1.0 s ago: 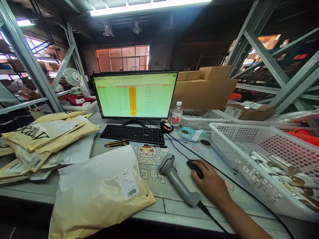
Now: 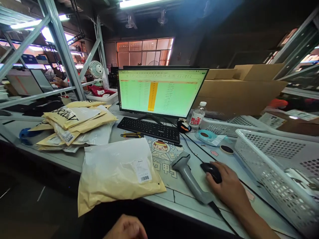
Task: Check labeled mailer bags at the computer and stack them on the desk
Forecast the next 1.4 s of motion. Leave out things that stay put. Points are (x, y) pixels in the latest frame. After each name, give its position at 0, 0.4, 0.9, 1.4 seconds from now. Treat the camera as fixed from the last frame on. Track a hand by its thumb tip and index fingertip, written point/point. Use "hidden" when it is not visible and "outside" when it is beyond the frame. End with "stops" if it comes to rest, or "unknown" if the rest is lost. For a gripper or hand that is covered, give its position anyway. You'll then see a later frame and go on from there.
gray barcode scanner: (189, 179) (191, 174) (192, 202) (184, 172)
black computer mouse: (211, 172) (216, 179) stops
right hand: (208, 171)/(209, 162) (182, 173)/(185, 167) (191, 206)/(178, 194) (177, 173)/(184, 161)

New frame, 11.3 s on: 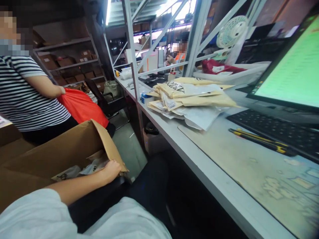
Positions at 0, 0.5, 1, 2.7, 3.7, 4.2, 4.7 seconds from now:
flat yellow and white mailer bag: hidden hidden hidden hidden (244, 161) (202, 172) (229, 175)
yellow mailer bag with black lettering: (185, 88) (185, 88) (182, 88) (177, 89) (170, 88) stops
large open cardboard box: (62, 163) (95, 143) (125, 143) stops
left hand: (117, 170)/(117, 171) (130, 160)/(130, 155) (183, 94)/(183, 90) (176, 91)/(173, 81) (210, 117)/(209, 121) (222, 144)/(228, 144) (211, 183)/(250, 214)

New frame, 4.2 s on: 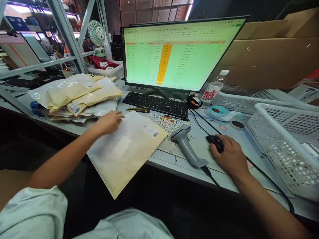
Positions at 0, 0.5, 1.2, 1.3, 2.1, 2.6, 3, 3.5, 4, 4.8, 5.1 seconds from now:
flat yellow and white mailer bag: (127, 147) (136, 140) (133, 135) stops
left hand: (124, 124)/(127, 121) (130, 154)/(148, 155) (164, 178)/(162, 153) (165, 176)/(162, 152) (163, 169)/(164, 153) unknown

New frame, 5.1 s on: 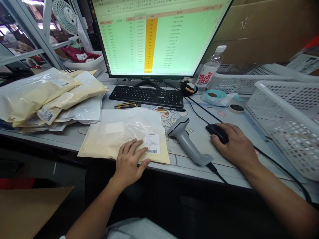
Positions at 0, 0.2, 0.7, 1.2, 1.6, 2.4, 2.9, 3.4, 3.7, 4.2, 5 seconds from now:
right hand: (212, 134)/(214, 124) (212, 133)/(214, 124) (212, 132)/(214, 124) (216, 131)/(214, 124) (218, 131)/(216, 124) (219, 130)/(216, 124) (219, 130)/(216, 124) (219, 130)/(217, 124) (219, 129)/(217, 123) (218, 129)/(217, 123) (221, 131)/(218, 122)

